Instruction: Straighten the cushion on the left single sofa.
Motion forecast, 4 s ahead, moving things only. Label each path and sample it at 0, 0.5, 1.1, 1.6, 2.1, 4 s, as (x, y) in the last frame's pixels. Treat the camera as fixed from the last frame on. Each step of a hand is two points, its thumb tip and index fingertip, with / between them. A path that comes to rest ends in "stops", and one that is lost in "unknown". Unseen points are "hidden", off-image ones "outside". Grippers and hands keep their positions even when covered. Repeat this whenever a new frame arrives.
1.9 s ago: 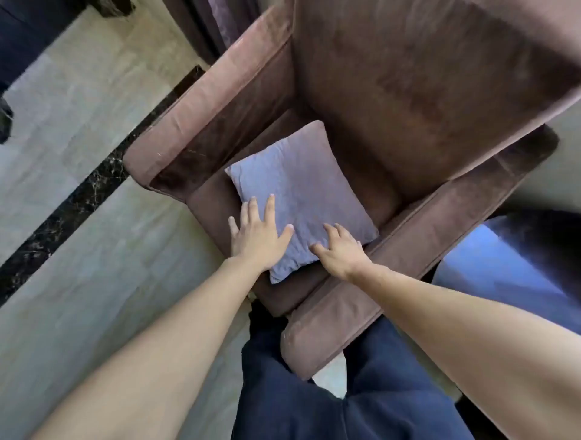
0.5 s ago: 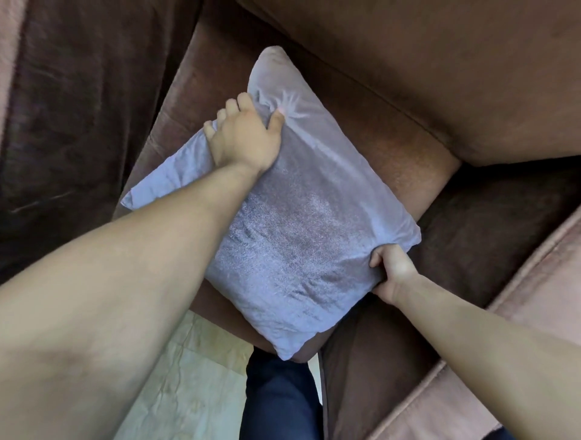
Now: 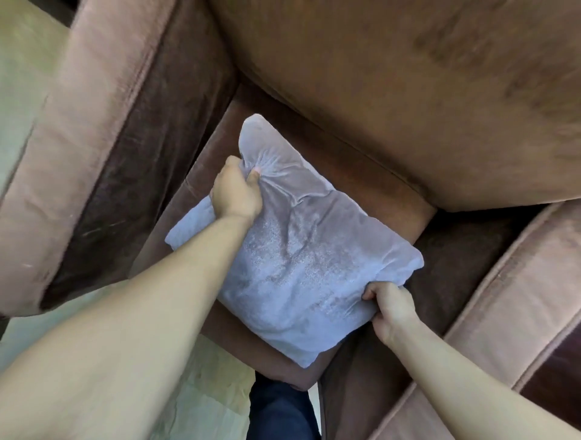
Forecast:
wrinkled grey velvet cushion: (298, 243) (351, 139) (364, 143) (376, 131) (383, 135) (371, 139)
left hand: (251, 164)/(243, 173) (231, 94)/(214, 69) outside outside outside (437, 139)/(442, 110)
right hand: (368, 300)/(375, 288) (439, 235)/(454, 200) (538, 192)/(533, 173) (572, 201)/(571, 188) outside/(577, 175) (325, 256)/(324, 263)

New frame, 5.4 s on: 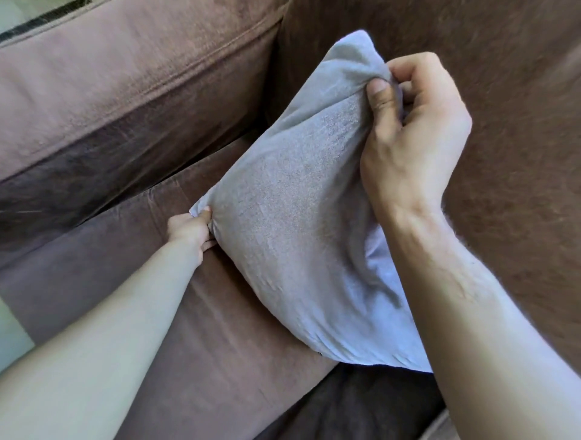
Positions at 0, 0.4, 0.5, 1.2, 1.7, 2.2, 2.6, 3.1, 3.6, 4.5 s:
wrinkled grey velvet cushion: (322, 222) (328, 235) (324, 230) (313, 236) (324, 252) (332, 236) (333, 226) stops
left hand: (209, 206)/(214, 212) (250, 279)/(256, 271) unknown
right hand: (386, 80)/(380, 87) (402, 205)/(407, 196) (407, 232)/(415, 220) (441, 284)/(450, 273) (487, 349)/(473, 323) (513, 345)/(512, 310) (370, 338)/(361, 327) (396, 375)/(389, 341) outside outside

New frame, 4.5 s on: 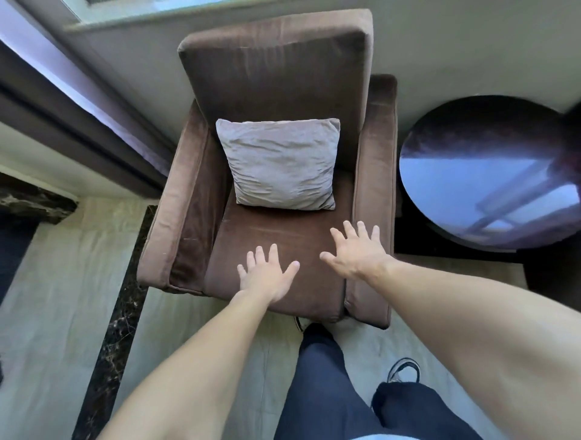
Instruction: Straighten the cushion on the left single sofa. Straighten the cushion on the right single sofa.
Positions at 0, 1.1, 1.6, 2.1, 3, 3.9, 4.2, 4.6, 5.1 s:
left hand: (295, 261)/(271, 244) (240, 153)/(228, 133) (270, 176)/(259, 155) (481, 254)/(471, 214) outside outside outside outside outside
right hand: (321, 251)/(334, 226) (298, 152)/(302, 129) (311, 179)/(323, 160) (577, 294)/outside outside outside outside outside outside

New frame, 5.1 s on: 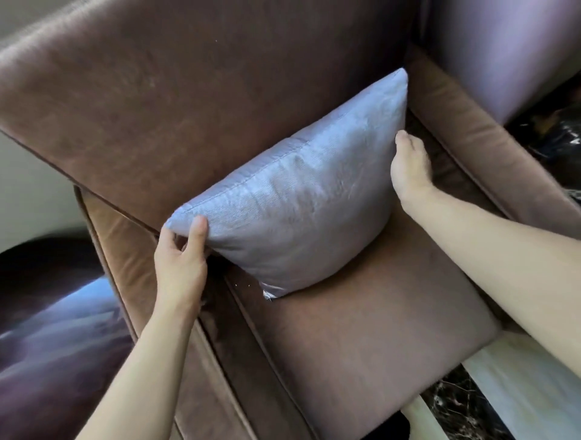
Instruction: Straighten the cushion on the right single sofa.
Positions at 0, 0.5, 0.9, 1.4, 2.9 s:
smooth blue-grey velvet cushion: (304, 200) (310, 190) (292, 211) (304, 206) (302, 201)
left hand: (198, 216)/(198, 211) (182, 225)/(181, 229) (175, 225)/(171, 237) (210, 203)/(192, 206) (197, 228)/(194, 203)
right hand: (399, 134)/(402, 133) (222, 190)/(232, 198) (339, 118)/(350, 134) (365, 72)/(379, 87) (405, 146)/(431, 137)

